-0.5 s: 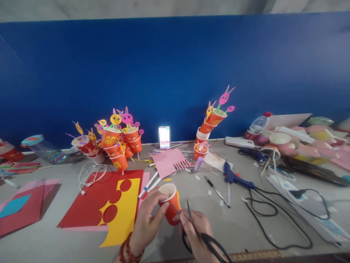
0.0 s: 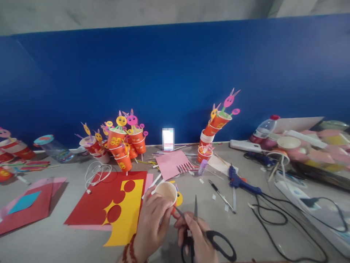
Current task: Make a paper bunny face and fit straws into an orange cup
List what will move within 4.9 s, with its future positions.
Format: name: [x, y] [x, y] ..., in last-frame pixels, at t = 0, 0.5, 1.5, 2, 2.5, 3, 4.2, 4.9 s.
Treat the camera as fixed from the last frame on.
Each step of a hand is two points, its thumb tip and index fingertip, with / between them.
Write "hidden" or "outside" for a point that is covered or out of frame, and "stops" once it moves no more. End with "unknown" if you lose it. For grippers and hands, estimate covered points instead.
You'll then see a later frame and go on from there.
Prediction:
orange paper cup: [167, 197] [166, 203] [164, 197] [166, 195] [171, 206] [165, 193] [176, 187] [170, 184]
black-handled scissors: [201, 234] [195, 237] [195, 225] [197, 226] [201, 233] [196, 222] [195, 230] [193, 226]
thin pale pink straw: [176, 209] [174, 213] [176, 208] [177, 208] [175, 204] [173, 219] [170, 204] [170, 202]
left hand: [168, 209]/[175, 210] [166, 209]/[172, 211] [167, 207]/[174, 208] [168, 206]/[175, 207] [168, 203]/[171, 202] [168, 205]/[175, 202] [166, 200]/[165, 200] [165, 200]/[166, 199]
right hand: [185, 212]/[176, 229] [182, 220]/[176, 230] [185, 206]/[176, 226] [184, 207]/[177, 224] [181, 211]/[180, 224] [187, 202]/[178, 221] [176, 209]/[173, 220] [176, 206]/[172, 218]

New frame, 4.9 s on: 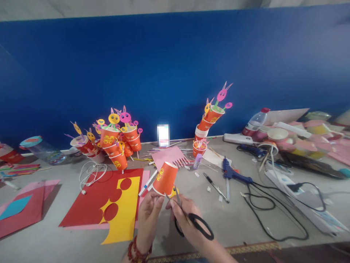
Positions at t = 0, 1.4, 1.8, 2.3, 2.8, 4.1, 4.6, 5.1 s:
orange paper cup: [166, 179] [157, 185] [153, 193] [154, 205] [158, 202] [166, 196] [162, 223] [155, 234]
black-handled scissors: [189, 217] [193, 219] [189, 213] [194, 221] [189, 213] [192, 219] [191, 226] [192, 239]
thin pale pink straw: [166, 197] [172, 197] [171, 196] [169, 197] [167, 194] [168, 194] [166, 201] [168, 212]
left hand: [161, 195]/[162, 194] [151, 189]/[145, 171] [152, 202]/[138, 192] [150, 199]/[151, 180] [158, 208]/[151, 184] [161, 201]/[165, 199] [161, 201]/[163, 208] [164, 205]/[162, 213]
right hand: [172, 199]/[168, 212] [175, 202]/[174, 216] [175, 196]/[169, 211] [175, 202]/[175, 218] [174, 195]/[169, 212] [172, 200]/[174, 216] [171, 209]/[174, 217] [175, 219]/[177, 218]

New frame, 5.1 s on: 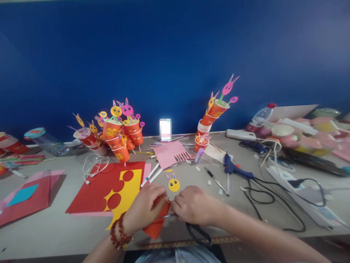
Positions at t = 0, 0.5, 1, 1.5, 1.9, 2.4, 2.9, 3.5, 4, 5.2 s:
orange paper cup: [157, 222] [158, 221] [163, 186] [164, 175] [164, 175] [164, 176] [176, 177] [170, 173] [164, 171] [167, 172]
black-handled scissors: [192, 228] [193, 218] [190, 208] [192, 209] [192, 214] [191, 216] [192, 210] [194, 209] [191, 203] [191, 198]
thin pale pink straw: [169, 202] [169, 200] [169, 193] [168, 188] [166, 190] [165, 190] [169, 191] [172, 191] hidden [171, 188]
left hand: [166, 195]/[164, 204] [166, 196]/[164, 205] [163, 196]/[167, 199] [163, 190]/[164, 193] [159, 186]/[159, 189] [156, 187]/[156, 188] [163, 184]/[161, 182] [168, 186]/[167, 177] [168, 186]/[167, 182] [167, 184]/[166, 178]
right hand: [176, 209]/[178, 209] [173, 204]/[178, 212] [172, 190]/[170, 208] [175, 192]/[171, 206] [174, 194]/[172, 208] [173, 198]/[171, 210] [176, 194]/[176, 209] [176, 190]/[179, 207] [177, 183]/[170, 200] [175, 185]/[178, 206]

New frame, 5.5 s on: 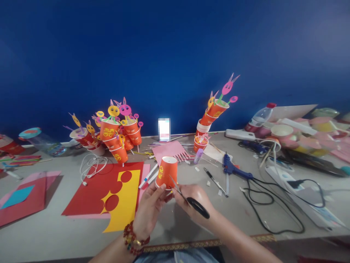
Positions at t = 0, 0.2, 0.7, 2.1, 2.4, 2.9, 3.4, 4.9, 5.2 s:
orange paper cup: [167, 173] [169, 173] [172, 176] [161, 251] [161, 258] [156, 249] [162, 229] [157, 230] [158, 227]
black-handled scissors: [190, 201] [189, 205] [190, 197] [211, 258] [202, 248] [190, 224] [191, 205] [186, 212] [184, 203]
thin pale pink straw: [169, 191] [169, 190] [169, 192] [176, 224] [176, 228] [170, 219] [172, 207] [171, 211] [170, 205]
left hand: [166, 184]/[167, 180] [167, 185]/[168, 184] [169, 199]/[169, 186] [183, 228]/[180, 230] [183, 237]/[179, 236] [176, 221]/[172, 222] [168, 204]/[170, 207] [175, 206]/[171, 208] [174, 202]/[170, 204]
right hand: [172, 188]/[179, 203] [171, 190]/[177, 203] [175, 183]/[170, 200] [184, 239]/[198, 251] [185, 249]/[197, 261] [176, 231]/[188, 243] [176, 209]/[179, 218] [175, 218]/[177, 228] [173, 210]/[179, 220]

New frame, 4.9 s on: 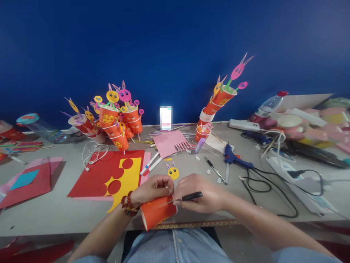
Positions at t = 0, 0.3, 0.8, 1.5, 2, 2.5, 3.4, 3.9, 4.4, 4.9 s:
orange paper cup: [159, 212] [159, 209] [164, 200] [163, 202] [164, 201] [165, 192] [172, 184] [174, 187] stops
black-handled scissors: [187, 197] [185, 189] [192, 183] [195, 201] [193, 196] [199, 189] [205, 191] [201, 179] [199, 178] [197, 180]
thin pale pink straw: [172, 196] [171, 190] [171, 185] [172, 185] [172, 185] [173, 185] [180, 174] [178, 171] [177, 169] [176, 169]
left hand: [176, 191]/[172, 193] [175, 188]/[171, 189] [165, 181]/[167, 184] [166, 183]/[168, 187] [165, 186]/[168, 188] [161, 183]/[164, 184] [171, 192]/[165, 172] [165, 183]/[168, 172] [172, 186]/[169, 171] [172, 187]/[168, 171]
right hand: [176, 202]/[178, 210] [174, 195]/[180, 204] [178, 184]/[180, 196] [180, 193]/[188, 207] [179, 191]/[179, 202] [182, 186]/[179, 195] [188, 179]/[182, 182] [185, 172]/[180, 175] [184, 172]/[177, 171] [181, 172]/[175, 170]

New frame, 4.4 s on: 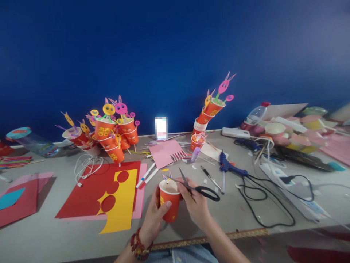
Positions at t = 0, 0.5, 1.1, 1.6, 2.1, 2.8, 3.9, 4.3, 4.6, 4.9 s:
orange paper cup: [170, 200] [169, 200] [169, 202] [170, 200] [169, 199] [165, 197] [157, 182] stops
black-handled scissors: [195, 190] [193, 191] [193, 191] [208, 208] [203, 211] [200, 214] [190, 212] [189, 213] [188, 208] [187, 216]
thin pale pink straw: [173, 181] [172, 181] [172, 181] [175, 193] [172, 197] [170, 197] [167, 194] [165, 194] [165, 192] [163, 191]
left hand: [169, 200]/[166, 183] [168, 201]/[164, 183] [167, 202]/[161, 182] [165, 194]/[166, 200] [164, 195]/[166, 199] [163, 195]/[165, 198] [159, 194]/[166, 190] [158, 192]/[164, 192] [157, 192]/[164, 189] [158, 191]/[163, 189]
right hand: [180, 184]/[173, 183] [177, 184]/[171, 182] [177, 185]/[171, 182] [188, 197]/[183, 197] [184, 202]/[178, 202] [182, 205]/[174, 203] [173, 197]/[170, 200] [171, 198]/[168, 201] [171, 196]/[170, 202] [168, 198]/[163, 197]

